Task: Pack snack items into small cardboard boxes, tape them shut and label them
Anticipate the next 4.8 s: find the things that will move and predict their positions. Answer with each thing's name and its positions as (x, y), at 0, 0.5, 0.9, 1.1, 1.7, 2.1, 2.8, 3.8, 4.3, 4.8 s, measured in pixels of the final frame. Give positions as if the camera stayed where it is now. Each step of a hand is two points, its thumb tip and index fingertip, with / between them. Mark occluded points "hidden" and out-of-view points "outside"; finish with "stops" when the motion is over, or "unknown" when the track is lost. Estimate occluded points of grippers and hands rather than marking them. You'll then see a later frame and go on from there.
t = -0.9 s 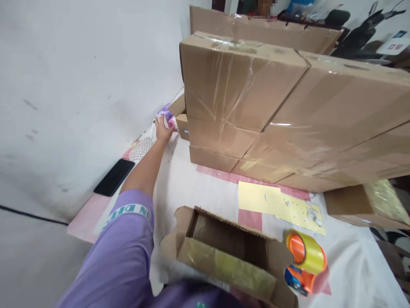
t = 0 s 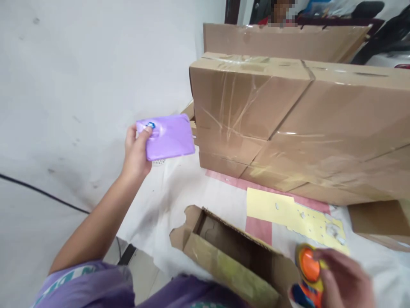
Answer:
small taped cardboard box: (234, 259) (234, 259) (234, 259) (225, 259) (214, 251) (221, 267) (222, 254) (230, 271) (229, 250) (230, 251)
purple soft packet: (167, 137) (225, 239) (201, 235) (197, 204) (223, 183) (206, 272) (208, 244) (224, 238) (224, 238) hidden
orange and blue tape dispenser with yellow tape: (309, 275) (309, 275) (309, 275) (309, 275) (309, 275) (309, 275) (309, 275) (309, 275) (309, 275) (318, 284)
left hand: (151, 127)/(144, 126) (219, 230)/(196, 177) (207, 225)/(207, 208) (203, 273)/(202, 250) (189, 289)/(193, 296) (198, 294)/(199, 300) (196, 300)/(206, 303) (197, 296)/(193, 292) (197, 253)/(188, 228) (221, 270)/(224, 245)

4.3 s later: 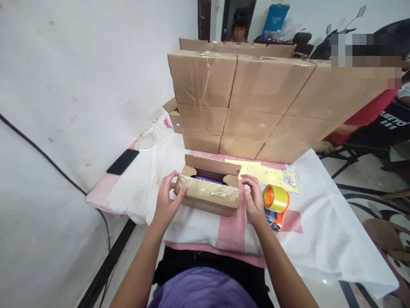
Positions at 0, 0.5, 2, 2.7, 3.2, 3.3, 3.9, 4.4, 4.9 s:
small taped cardboard box: (208, 186) (213, 188) (207, 194) stops
orange and blue tape dispenser with yellow tape: (275, 206) (281, 206) (271, 214) (264, 219) (270, 234) (270, 238) (271, 257) (262, 250) (266, 250)
left hand: (183, 189)/(176, 172) (203, 202)/(204, 181) (214, 199)/(211, 180) (262, 235)/(258, 246) (255, 256)/(250, 263) (256, 266)/(250, 269) (261, 295)/(261, 295) (258, 292)/(252, 291) (252, 272)/(247, 278)
right hand: (243, 189)/(237, 178) (278, 196)/(288, 188) (282, 205)/(272, 201) (280, 222)/(259, 220) (303, 224)/(281, 222) (299, 229)/(282, 229) (296, 247)/(282, 248) (284, 240)/(275, 239) (287, 239)/(278, 238)

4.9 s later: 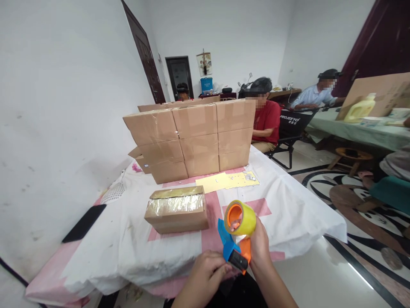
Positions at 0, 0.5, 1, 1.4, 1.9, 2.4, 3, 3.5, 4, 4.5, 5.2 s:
orange and blue tape dispenser with yellow tape: (238, 234) (242, 200) (240, 190) stops
left hand: (231, 260)/(234, 274) (201, 234)/(204, 229) (185, 217)/(185, 205) (181, 222)/(175, 203) (182, 213)/(181, 196) (183, 215)/(181, 198) (183, 214)/(185, 204) (184, 214)/(185, 206) (184, 213)/(186, 209) (183, 214)/(188, 213) (188, 211)/(188, 200)
right hand: (247, 214)/(242, 218) (248, 185)/(242, 188) (230, 190)/(233, 189) (184, 214)/(184, 221) (187, 196)/(193, 200) (192, 196)/(192, 199) (188, 193)/(192, 197) (189, 202)/(189, 204) (188, 192)/(196, 197) (192, 191)/(194, 195) (192, 189)/(193, 190)

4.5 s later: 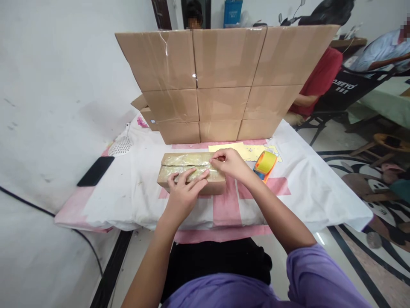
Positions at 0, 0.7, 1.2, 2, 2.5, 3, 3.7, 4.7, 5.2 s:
small taped cardboard box: (192, 172) (193, 171) (199, 170) (202, 172) (204, 170) (202, 170) (208, 169) (202, 170) (200, 170)
small white label sticker: hidden hidden hidden hidden hidden hidden (269, 140) (234, 167) (229, 173)
left hand: (199, 183)/(205, 184) (205, 182)/(206, 170) (210, 183)/(211, 172) (213, 186)/(218, 180) (214, 185)/(224, 177) (225, 181)/(230, 172) (226, 181)/(232, 170) (215, 184)/(225, 168) (212, 184)/(222, 170)
right hand: (211, 161)/(213, 166) (211, 158)/(212, 159) (219, 158)/(220, 162) (228, 170)/(229, 173) (227, 158)/(231, 154) (280, 147)/(280, 146) (269, 141)/(266, 144) (235, 163)/(234, 169) (231, 167)/(228, 175)

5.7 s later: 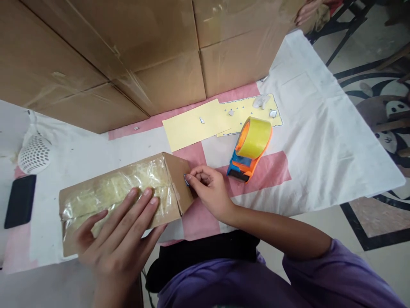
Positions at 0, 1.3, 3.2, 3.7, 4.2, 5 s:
small taped cardboard box: (125, 202) (126, 199) outside outside stops
small white label sticker: (188, 181) (187, 180) hidden (312, 75) (312, 75) hidden
right hand: (185, 176)/(189, 180) (196, 185)/(188, 181) (299, 88)/(381, 48) (307, 89)/(326, 74) (319, 84)/(316, 99) (375, 78)/(349, 93)

